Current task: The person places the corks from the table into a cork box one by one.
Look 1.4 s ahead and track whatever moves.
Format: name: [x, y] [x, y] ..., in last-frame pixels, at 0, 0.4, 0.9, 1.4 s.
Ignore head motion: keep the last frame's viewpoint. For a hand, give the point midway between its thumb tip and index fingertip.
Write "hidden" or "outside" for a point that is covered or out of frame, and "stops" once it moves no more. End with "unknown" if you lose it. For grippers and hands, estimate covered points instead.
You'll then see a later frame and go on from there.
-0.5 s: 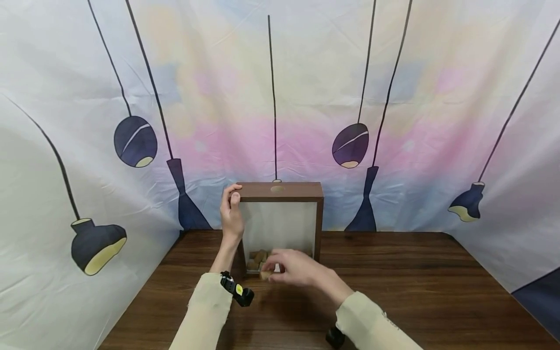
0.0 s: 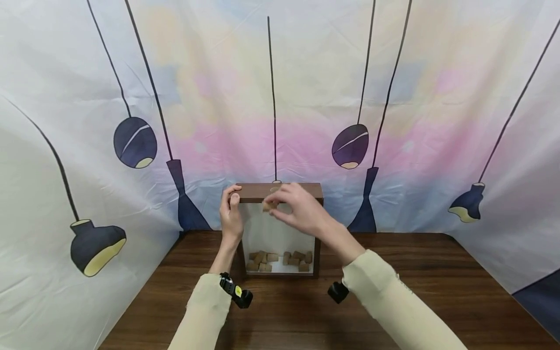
tan wine cork: [266, 206] [275, 185] hidden hidden
right hand: [261, 210] [269, 185] [276, 186] [308, 190]

